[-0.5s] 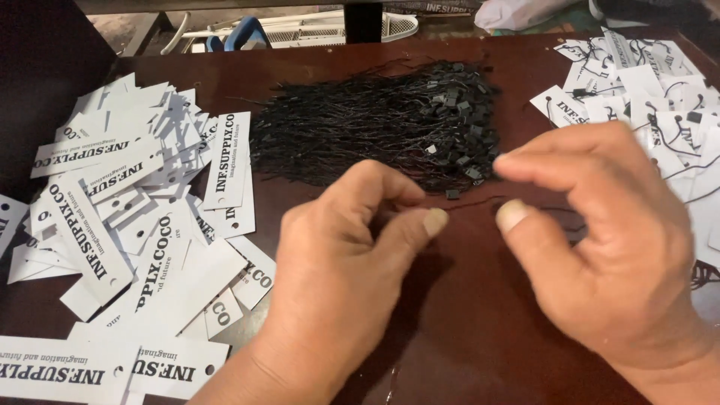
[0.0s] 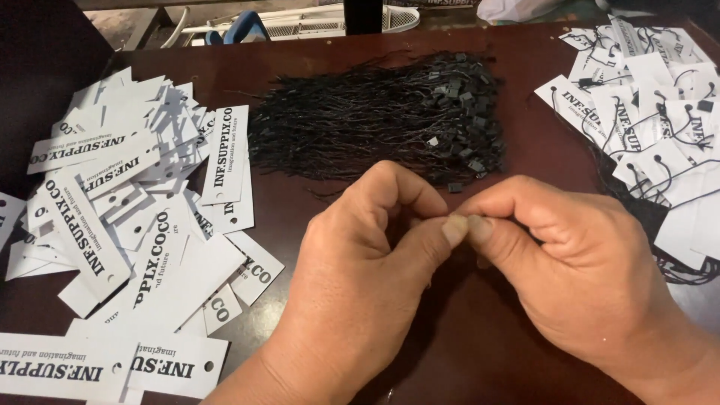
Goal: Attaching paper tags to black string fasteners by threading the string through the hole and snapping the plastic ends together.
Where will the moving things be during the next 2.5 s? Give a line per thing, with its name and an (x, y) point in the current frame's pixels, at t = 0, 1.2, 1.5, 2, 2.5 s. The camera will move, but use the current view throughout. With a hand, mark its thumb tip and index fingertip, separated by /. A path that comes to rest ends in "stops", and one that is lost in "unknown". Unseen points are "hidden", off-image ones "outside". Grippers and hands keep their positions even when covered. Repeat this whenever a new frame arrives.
black string fastener: (466, 225) (451, 228) stops
white paper tag: (191, 283) (191, 283) (192, 246) (193, 185) (194, 126)
left hand: (458, 224)/(436, 234) (174, 195)/(141, 178) (234, 249)/(180, 233) (228, 281)/(187, 285) (121, 84)/(99, 72)
right hand: (464, 226)/(461, 225) (464, 230)/(467, 238) stops

